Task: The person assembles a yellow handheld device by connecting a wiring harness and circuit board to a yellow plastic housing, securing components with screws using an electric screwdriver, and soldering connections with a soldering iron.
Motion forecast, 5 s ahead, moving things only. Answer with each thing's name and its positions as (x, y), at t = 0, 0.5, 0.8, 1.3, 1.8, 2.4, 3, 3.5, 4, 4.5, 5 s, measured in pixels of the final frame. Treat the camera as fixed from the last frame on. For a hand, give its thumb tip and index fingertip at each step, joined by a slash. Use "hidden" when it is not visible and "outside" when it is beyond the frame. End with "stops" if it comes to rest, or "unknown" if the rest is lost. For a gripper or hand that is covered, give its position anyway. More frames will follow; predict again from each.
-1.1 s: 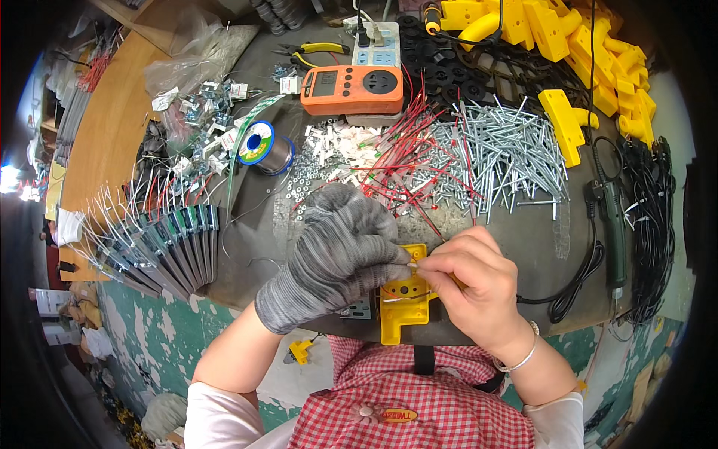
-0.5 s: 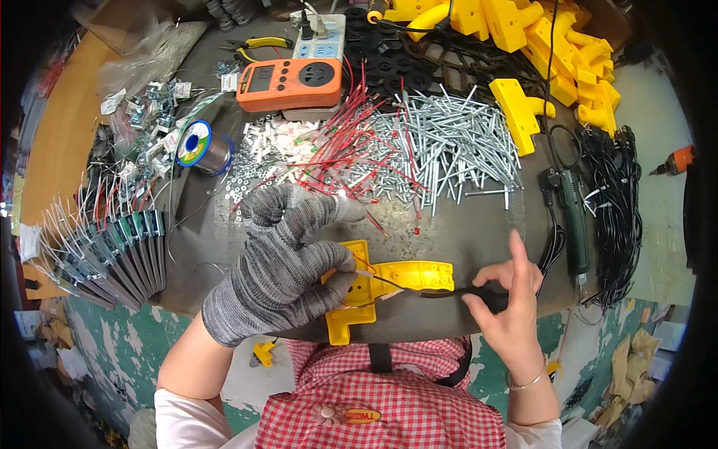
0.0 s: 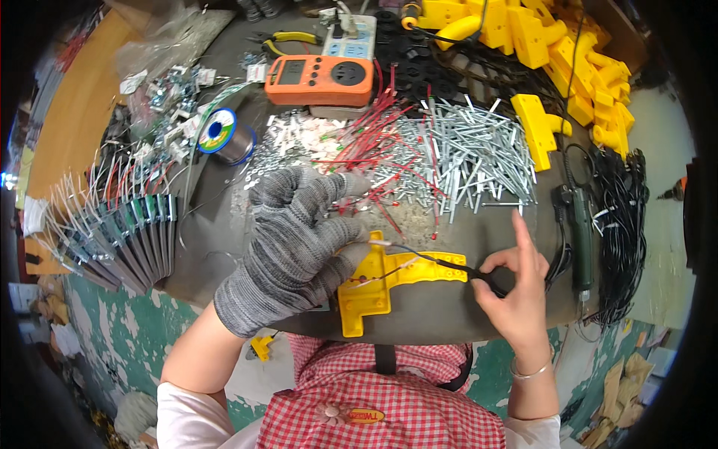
soldering iron with black and yellow handle: (411, 16) (411, 16) (411, 16) (441, 10) (401, 112) (397, 118) (386, 142) (384, 137) (330, 105) (317, 105) (420, 74)
thin strand of solder wire: (202, 205) (202, 205) (202, 205) (248, 237) (247, 239) (244, 241) (241, 243) (233, 235) (225, 235) (220, 231) (211, 189)
left hand: (348, 251)/(356, 231) (249, 289)/(235, 269) (239, 276)/(244, 257) (344, 302)/(339, 289) (360, 292)/(355, 278) (359, 300)/(354, 286) (365, 306)/(361, 293) (326, 287)/(323, 275) (307, 249)/(295, 238) (300, 244)/(293, 238) (232, 218)/(223, 204)
right hand: (486, 284)/(516, 219) (423, 278)/(419, 238) (426, 48)/(457, 14) (413, 15)/(422, 0) (383, 66)/(381, 85) (381, 75)/(380, 93) (371, 101)/(363, 96) (376, 96)/(369, 97) (336, 65)/(333, 85) (324, 67)/(327, 87) (453, 42)/(441, 58)

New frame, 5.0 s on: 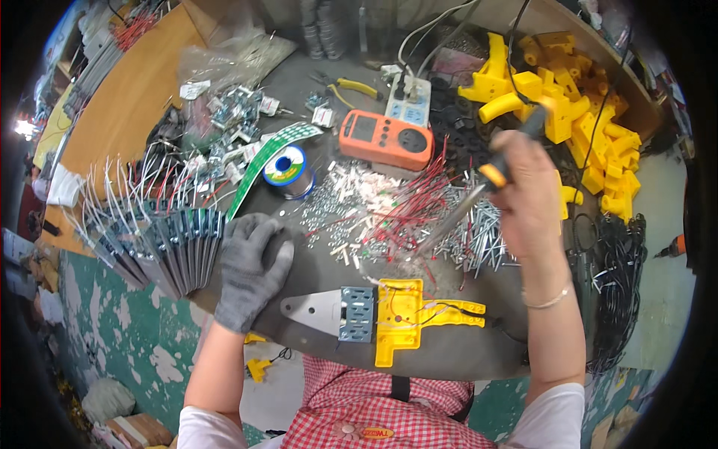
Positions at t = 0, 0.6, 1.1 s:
soldering iron with black and yellow handle: (496, 172) (477, 104) (476, 101)
thin strand of solder wire: (269, 216) (251, 238) (251, 238)
left hand: (284, 246)/(278, 232) (382, 344)/(389, 323) (394, 337)/(394, 320)
right hand: (513, 138)/(498, 145) (473, 100)/(468, 81) (448, 331)/(443, 315)

